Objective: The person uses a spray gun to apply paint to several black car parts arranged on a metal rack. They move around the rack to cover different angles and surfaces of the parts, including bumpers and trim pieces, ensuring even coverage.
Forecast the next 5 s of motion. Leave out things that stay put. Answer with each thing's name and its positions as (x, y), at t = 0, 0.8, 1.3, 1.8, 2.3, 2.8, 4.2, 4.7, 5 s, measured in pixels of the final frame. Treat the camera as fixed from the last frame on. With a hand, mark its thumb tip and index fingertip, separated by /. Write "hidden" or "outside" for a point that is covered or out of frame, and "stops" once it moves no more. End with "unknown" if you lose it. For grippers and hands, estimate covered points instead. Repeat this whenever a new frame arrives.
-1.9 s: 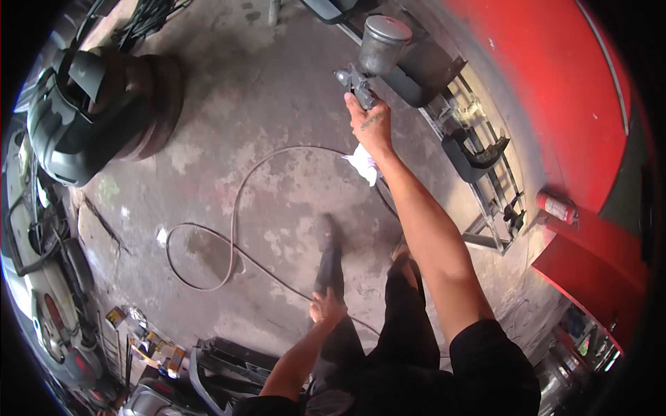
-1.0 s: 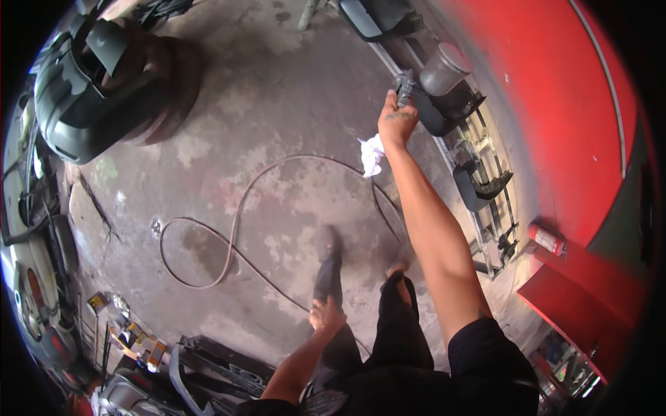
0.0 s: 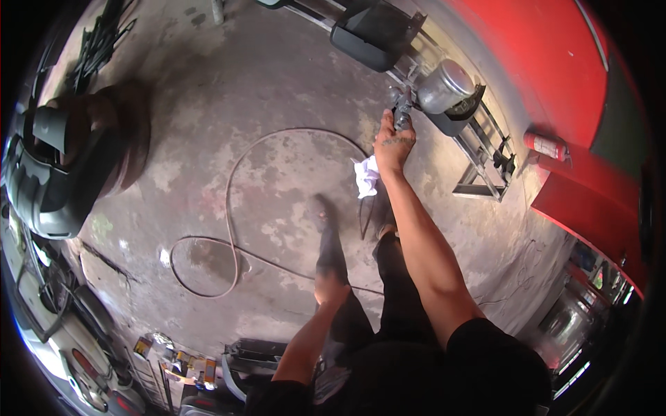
metal spray gun with paint cup: (406, 101) (443, 148) (487, 194) (416, 152) (426, 173) (489, 191) (526, 126) (503, 155) (496, 167)
long air hose: (229, 187) (291, 177) (285, 171) (290, 184) (271, 181) (316, 175) (499, 173) (494, 170) (489, 177)
left hand: (347, 287)/(330, 271) (342, 289)/(329, 274) (340, 288)/(328, 272) (337, 290)/(325, 272) (337, 289)/(325, 272) (340, 282)/(326, 260) (408, 313)/(394, 297) (407, 312)/(393, 294) (398, 316)/(390, 294)
right hand: (385, 110)/(385, 116) (431, 156)/(432, 156) (471, 197)/(468, 198) (407, 161)/(411, 155) (414, 181)/(416, 180) (480, 193)/(476, 194) (527, 122)/(523, 121) (503, 164)/(500, 159) (495, 174)/(495, 171)

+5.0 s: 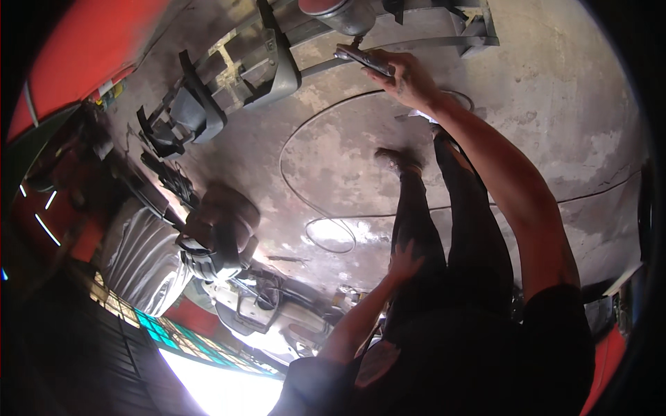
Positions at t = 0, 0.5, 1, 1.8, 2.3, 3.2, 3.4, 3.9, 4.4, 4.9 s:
metal spray gun with paint cup: (360, 56) (341, 29) (235, 106) (173, 49) (184, 123) (230, 57) (243, 98) (273, 21) hidden hidden
long air hose: (281, 166) (263, 192) (232, 212) (210, 187) (202, 208) (227, 219) (229, 224) (232, 237) (335, 150) (479, 183)
left hand: (422, 259)/(410, 236) (419, 252)/(406, 229) (425, 218)/(404, 187) (406, 195)/(387, 167) (407, 182)/(389, 158) (435, 176)/(414, 160) (441, 186)/(422, 171) (447, 209)/(428, 186) (444, 184)/(440, 173) (473, 198)/(467, 201)
right hand: (366, 71)/(367, 61) (344, 48)/(348, 38) (247, 117)/(254, 97) (176, 59)/(197, 42) (187, 130)/(193, 117) (240, 75)/(248, 63) (251, 111)/(259, 96) (269, 43)/(283, 31) unknown

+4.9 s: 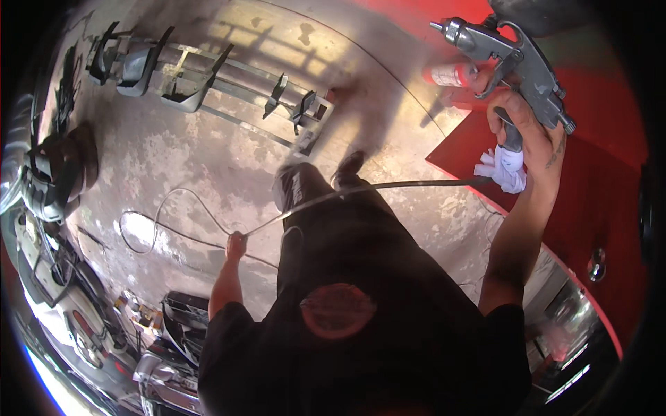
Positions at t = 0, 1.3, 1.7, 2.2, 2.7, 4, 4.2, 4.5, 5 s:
metal spray gun with paint cup: (515, 60) outside (191, 36) (211, 23) (183, 50) (154, 31) (151, 40) outside outside
long air hose: (255, 230) (364, 68) (353, 29) (360, 25) (352, 21) (343, 27) (345, 31) (365, 38) (364, 43)
left hand: (247, 236)/(243, 238) (379, 74)/(385, 80) (366, 22)/(360, 42) (374, 18)/(361, 36) (371, 16)/(354, 32) (364, 18)/(349, 36) (364, 23)/(351, 41) (370, 43)/(372, 50) (370, 47)/(372, 55)
right hand: (506, 95)/(487, 78) outside (200, 29)/(193, 35) (216, 17)/(210, 24) (187, 46)/(183, 50) (158, 35)/(161, 34) (155, 39)/(159, 39) (189, 1)/outside (198, 2)/(201, 4)

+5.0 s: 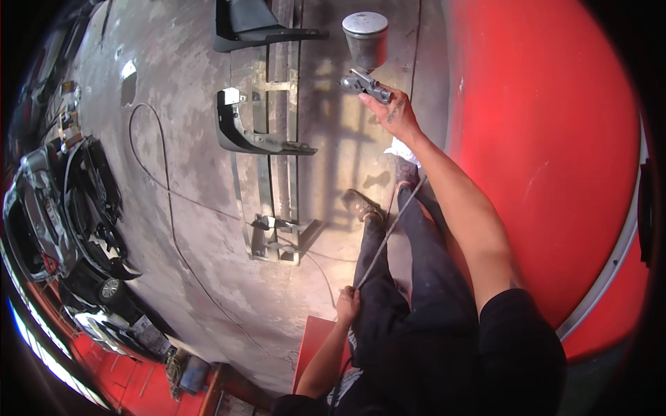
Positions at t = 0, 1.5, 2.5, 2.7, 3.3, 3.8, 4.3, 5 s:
metal spray gun with paint cup: (369, 84) (377, 157) (437, 67) outside hidden outside outside outside
long air hose: (364, 279) (371, 267) (380, 236) (389, 214) (374, 138) (360, 115) (366, 102) (383, 105)
left hand: (358, 290)/(354, 289) (368, 280)/(363, 270) (366, 251)/(365, 249) (383, 227)/(377, 222) (375, 153)/(366, 150) (355, 120)/(352, 131) (361, 106)/(359, 118) (377, 108)/(372, 121)
right hand: (361, 96)/(364, 90) (383, 172)/(379, 159) (432, 89)/(431, 67) outside unknown

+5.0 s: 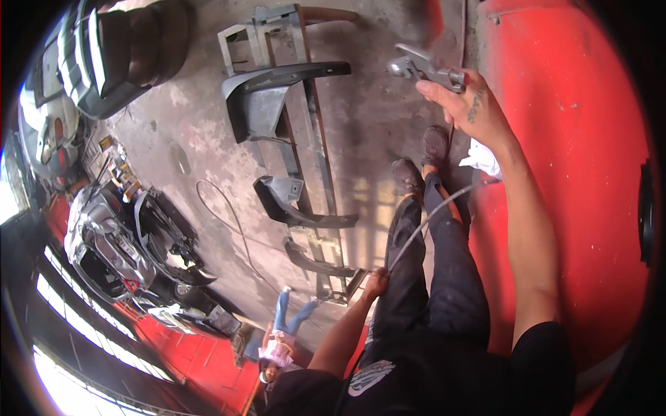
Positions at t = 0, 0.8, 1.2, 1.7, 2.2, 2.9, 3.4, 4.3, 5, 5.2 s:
metal spray gun with paint cup: (425, 70) (275, 89) (231, 90) (235, 171) (214, 145) (252, 182) (245, 185) (274, 210) (308, 196) (318, 131)
long air hose: (395, 261) (408, 252) stops
left hand: (389, 272)/(387, 272) (401, 266)/(399, 266) (406, 262)/(403, 262) (407, 262)/(405, 261) (407, 264)/(405, 263) stops
right hand: (424, 86)/(432, 90) (272, 106)/(288, 96) (231, 112)/(246, 92) (240, 182)/(244, 163) (222, 164)/(231, 143) (259, 192)/(261, 175) (255, 192)/(255, 179) (283, 215)/(276, 203) (316, 208)/(317, 189) (320, 157)/(329, 136)

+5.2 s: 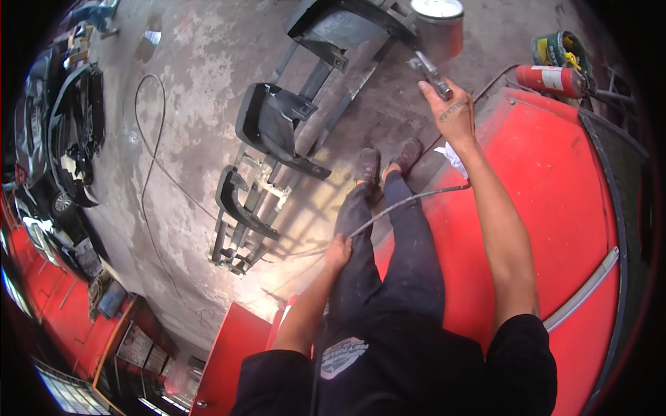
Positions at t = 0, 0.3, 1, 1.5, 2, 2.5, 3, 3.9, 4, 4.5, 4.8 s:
metal spray gun with paint cup: (431, 73) (395, 90) (299, 77) (345, 121) (322, 86) (314, 92) (362, 129) (449, 103) (452, 103) (480, 91) (498, 82)
long air hose: (360, 230) (359, 230) (338, 240) (337, 240) (338, 238) (338, 239) (342, 241) (338, 240) (338, 239) (342, 243) (349, 238)
left hand: (350, 240)/(343, 240) (348, 239)/(342, 240) (334, 250)/(329, 250) (334, 250)/(331, 248) (335, 251)/(333, 247) (334, 250)/(333, 247) (338, 253)/(336, 250) (332, 251)/(330, 248) (331, 251)/(329, 249) (334, 252)/(329, 254) (340, 247)/(334, 247)
right hand: (420, 88)/(426, 82) (393, 103)/(398, 97) (292, 94)/(303, 89) (332, 133)/(343, 131) (310, 100)/(325, 101) (305, 103)/(318, 101) (348, 140)/(360, 144) (438, 110)/(439, 121) (436, 111)/(440, 119) (474, 98)/(471, 108) (488, 84)/(487, 95)

